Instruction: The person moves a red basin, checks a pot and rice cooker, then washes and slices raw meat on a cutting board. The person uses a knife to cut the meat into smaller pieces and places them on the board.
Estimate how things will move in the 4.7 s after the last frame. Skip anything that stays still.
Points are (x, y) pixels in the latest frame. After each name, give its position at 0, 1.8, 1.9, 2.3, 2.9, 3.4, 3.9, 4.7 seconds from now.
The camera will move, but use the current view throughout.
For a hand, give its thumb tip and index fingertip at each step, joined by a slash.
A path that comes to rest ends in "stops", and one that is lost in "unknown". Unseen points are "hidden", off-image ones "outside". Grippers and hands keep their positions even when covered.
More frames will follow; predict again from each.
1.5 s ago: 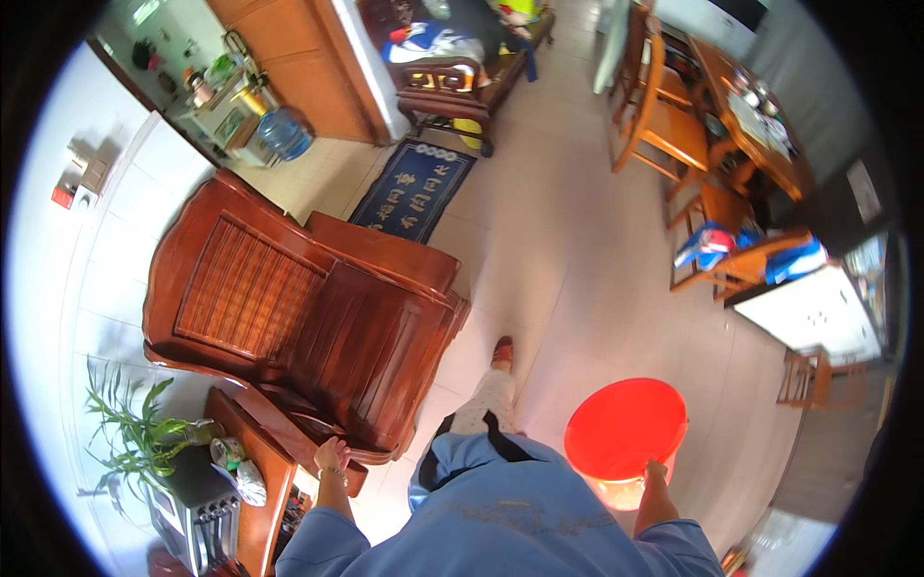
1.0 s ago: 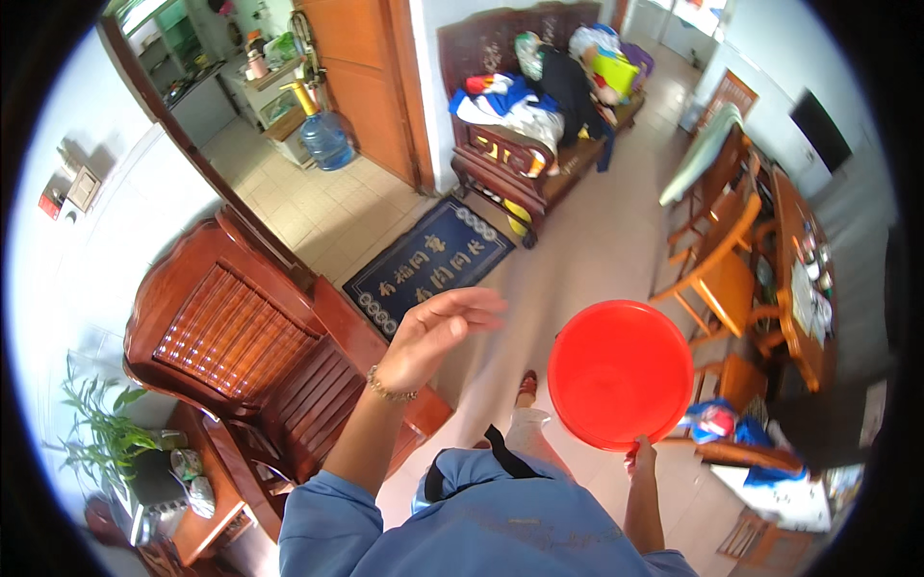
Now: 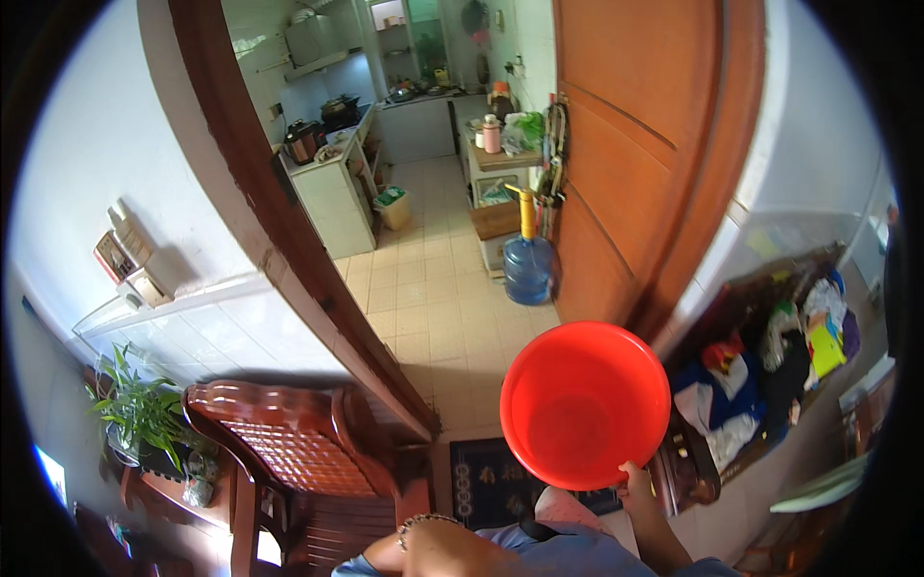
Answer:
red plastic bucket: (585, 405) (332, 205) (323, 208) (287, 208) (231, 214) (166, 288) (152, 349) hidden
left hand: outside (350, 220)/(351, 227) (336, 223)/(337, 229) (298, 221)/(298, 227) (240, 226)/(240, 228) (177, 292)/(178, 296) (155, 345)/(161, 352) (224, 195)/(226, 195)
right hand: (623, 464)/(624, 466) (373, 191)/(375, 191) (358, 194)/(360, 195) (318, 193)/(320, 193) (256, 192)/(257, 197) (238, 217)/(240, 220) (241, 231)/(244, 231) (269, 226)/(273, 225)

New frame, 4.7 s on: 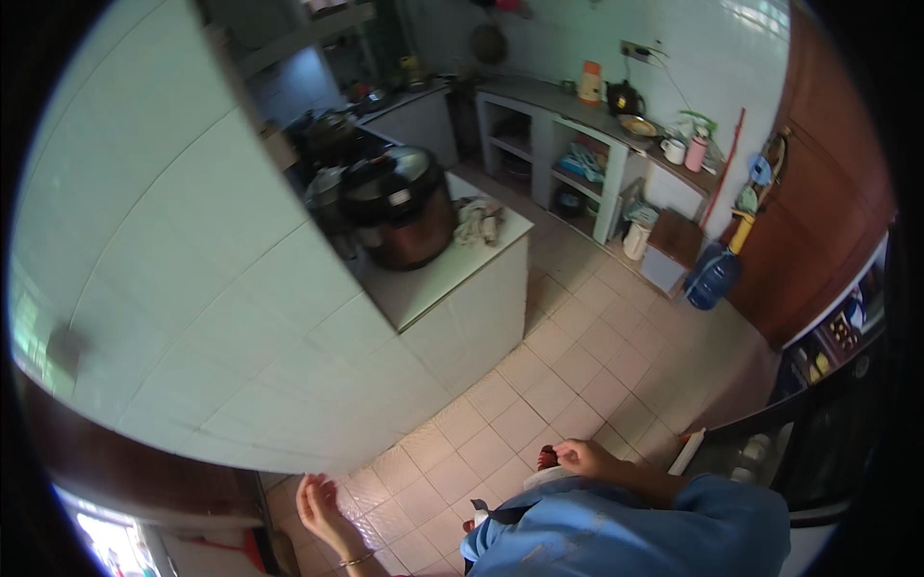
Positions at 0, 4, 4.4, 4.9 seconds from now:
left hand: (313, 487)/(313, 478) (426, 29)/(423, 30) (420, 84)/(421, 85) (421, 80)/(422, 82)
right hand: (559, 459)/(555, 450) (472, 25)/(471, 18) (446, 75)/(444, 75) (443, 83)/(443, 84)

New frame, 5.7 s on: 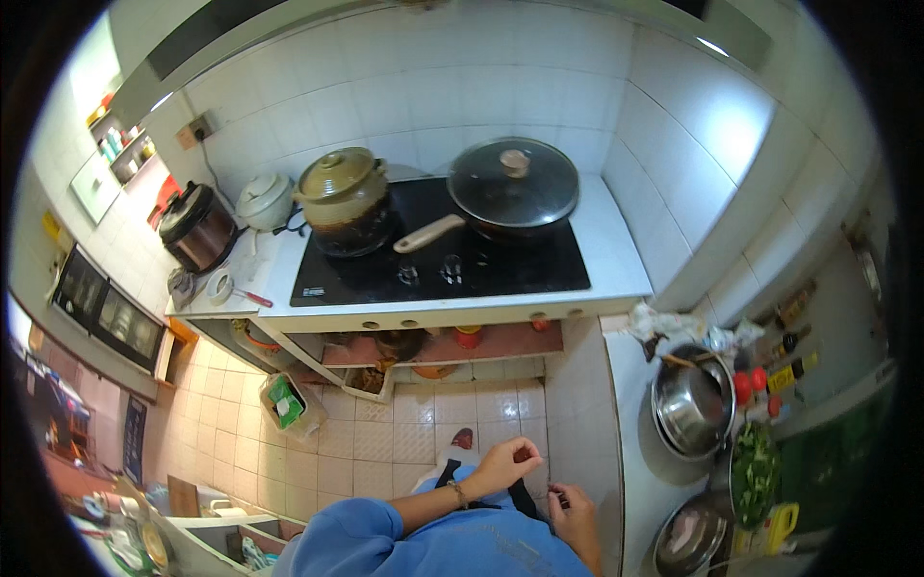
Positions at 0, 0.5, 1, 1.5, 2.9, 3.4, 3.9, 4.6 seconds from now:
olive clay pot lid: (336, 173) (336, 173) (336, 173) (336, 173) (336, 174) (324, 130) (333, 173) (334, 176)
left hand: (537, 457)/(534, 454) (428, 263)/(418, 226) (441, 256)/(436, 237) (406, 340)/(393, 321) (303, 400)/(306, 398) (308, 398)/(310, 395) (307, 401)/(308, 400) (302, 390)/(303, 388)
right hand: (553, 495)/(553, 489) (477, 431)/(477, 421) (501, 415)/(500, 408) (496, 311)/(494, 303) (337, 161)/(358, 155) (334, 116)/(351, 124) (336, 161)/(357, 154) (328, 163)/(348, 143)

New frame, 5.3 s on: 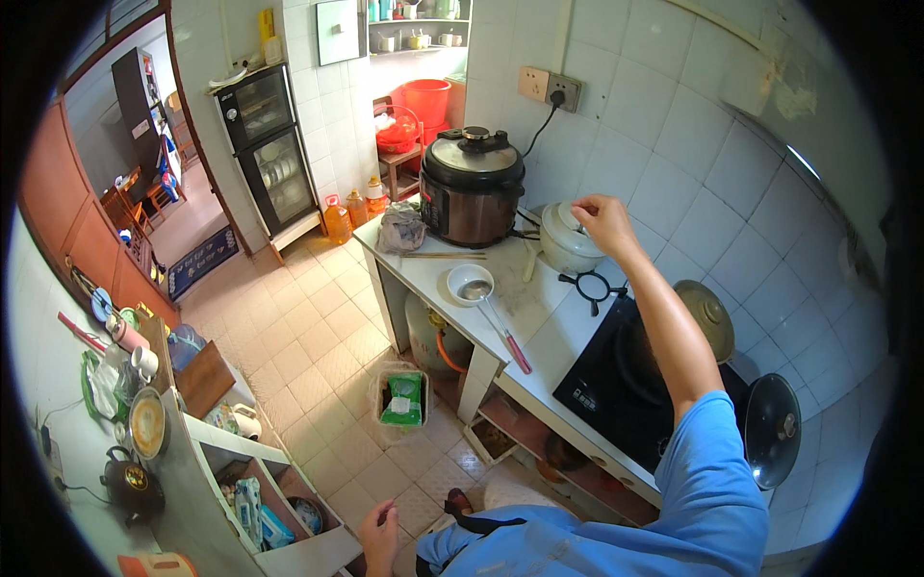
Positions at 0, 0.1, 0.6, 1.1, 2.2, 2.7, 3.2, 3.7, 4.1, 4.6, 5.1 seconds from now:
left hand: (395, 511)/(392, 503) (383, 507)/(380, 499) (363, 438)/(362, 435) (327, 394)/(328, 393) (344, 363)/(342, 364) (347, 365)/(346, 365) (354, 362)/(352, 361) (356, 361)/(355, 361) (352, 357)/(355, 353) (359, 386)/(367, 382) (475, 452)/(486, 447)
right hand: (576, 209)/(577, 205) (560, 199)/(562, 196) (524, 155)/(526, 150) (510, 149)/(511, 137) (504, 150)/(514, 145) (504, 149)/(510, 144) (499, 146)/(519, 146) (525, 132)/(528, 139) (525, 185)/(522, 188) (423, 449)/(424, 449) (438, 555)/(442, 554)

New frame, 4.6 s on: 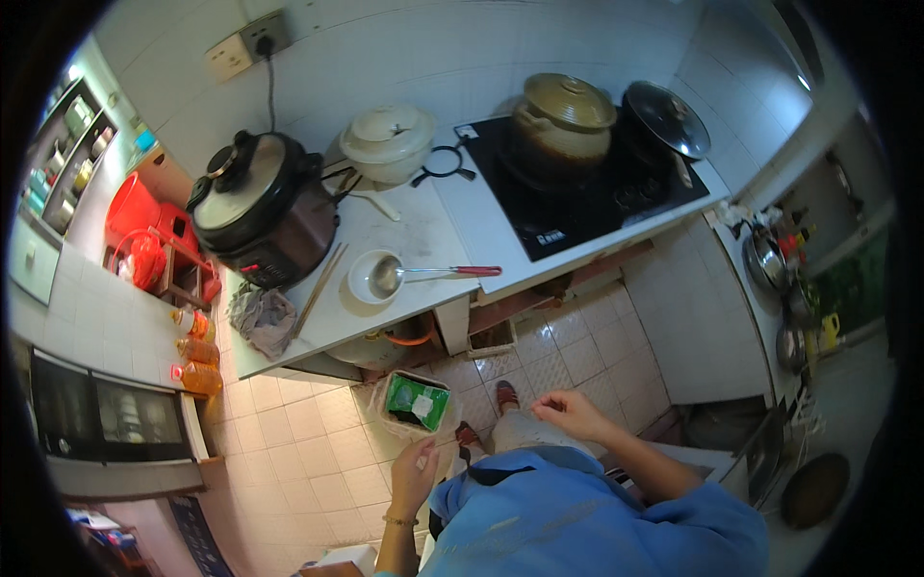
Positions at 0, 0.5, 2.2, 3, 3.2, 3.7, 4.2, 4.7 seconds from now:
white plastic rice paddle: (377, 202) (377, 202) (712, 336) (792, 420) (792, 427) (783, 439) (781, 434) (787, 419)
left hand: (437, 450)/(433, 440) (560, 361)/(557, 349) (670, 363)/(671, 356) (778, 419)/(774, 424) (778, 426)/(774, 431) (770, 437)/(765, 441) (773, 436)/(765, 441) (758, 463)/(754, 463)
right hand: (537, 409)/(533, 408) (627, 428)/(624, 424) (676, 435)/(673, 432) (822, 434)/(820, 440) (821, 428)/(818, 431) (812, 438)/(811, 436) (772, 442)/(767, 438) (769, 470)/(761, 472)

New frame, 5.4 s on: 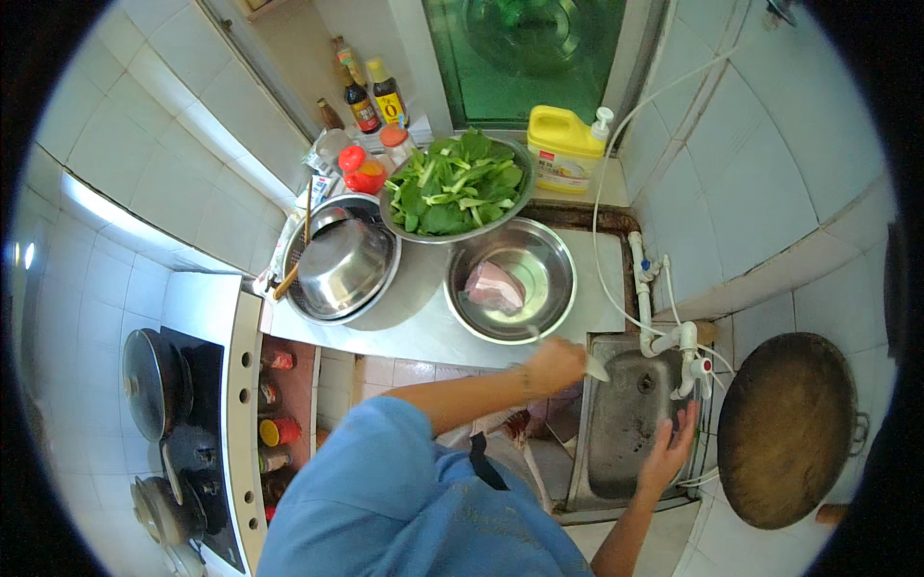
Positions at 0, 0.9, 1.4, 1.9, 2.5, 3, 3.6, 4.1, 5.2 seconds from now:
round wooden cutting board: (787, 430) (787, 430) (787, 430) (787, 430) (781, 438) (774, 496) (632, 550) (661, 443) (638, 425)
left hand: (568, 368)/(568, 362) (362, 220)/(366, 208) (443, 277)/(449, 271) (702, 411)/(689, 410) (696, 384)/(698, 408) (692, 431)/(693, 453) (614, 441)/(610, 462) (630, 407)/(632, 414) (614, 403)/(613, 381)
right hand: (672, 423)/(693, 405) (600, 467)/(623, 461) (647, 513)/(664, 508) (743, 531)/(749, 527) (779, 509)/(788, 520) (779, 553)/(773, 561) outside (647, 492)/(645, 484) (705, 353)/(696, 354)

